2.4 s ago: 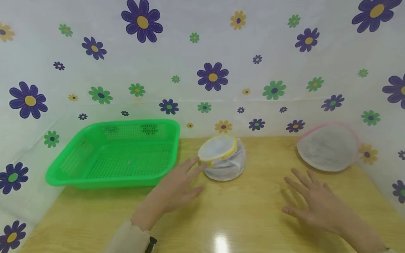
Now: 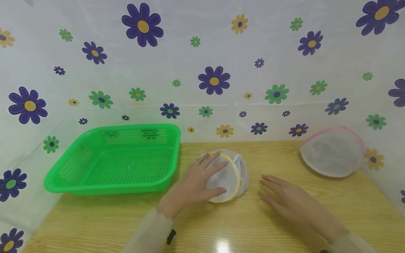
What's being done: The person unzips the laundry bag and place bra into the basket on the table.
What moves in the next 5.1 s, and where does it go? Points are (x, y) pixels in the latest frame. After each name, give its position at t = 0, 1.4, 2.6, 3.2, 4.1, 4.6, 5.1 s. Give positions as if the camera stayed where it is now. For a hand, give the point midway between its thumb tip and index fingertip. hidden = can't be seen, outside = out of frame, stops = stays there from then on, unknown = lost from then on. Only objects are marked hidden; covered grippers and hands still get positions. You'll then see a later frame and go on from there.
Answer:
white mesh laundry bag with yellow zipper: (228, 177) (229, 192) (230, 191) (230, 190) stops
left hand: (219, 173) (225, 193) (224, 191) (225, 189) stops
right hand: (251, 185) (236, 188) (238, 186) (239, 187) (241, 187) stops

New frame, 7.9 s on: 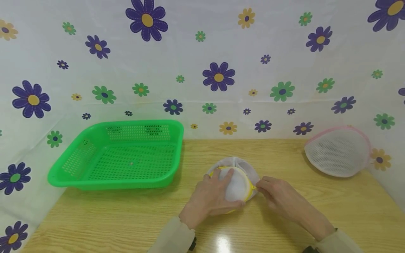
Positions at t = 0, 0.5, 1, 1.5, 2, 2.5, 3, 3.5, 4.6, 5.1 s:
left hand: (230, 182) (230, 181) (229, 179) (227, 189) (226, 192) (227, 190) stops

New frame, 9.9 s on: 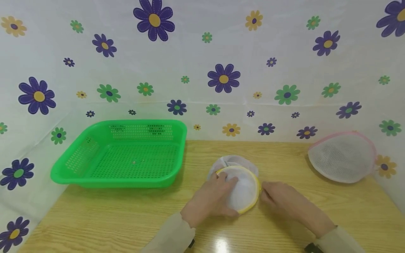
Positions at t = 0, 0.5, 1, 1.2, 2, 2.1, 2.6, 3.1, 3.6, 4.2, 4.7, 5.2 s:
left hand: (228, 191) (229, 188) (230, 187) (230, 186) stops

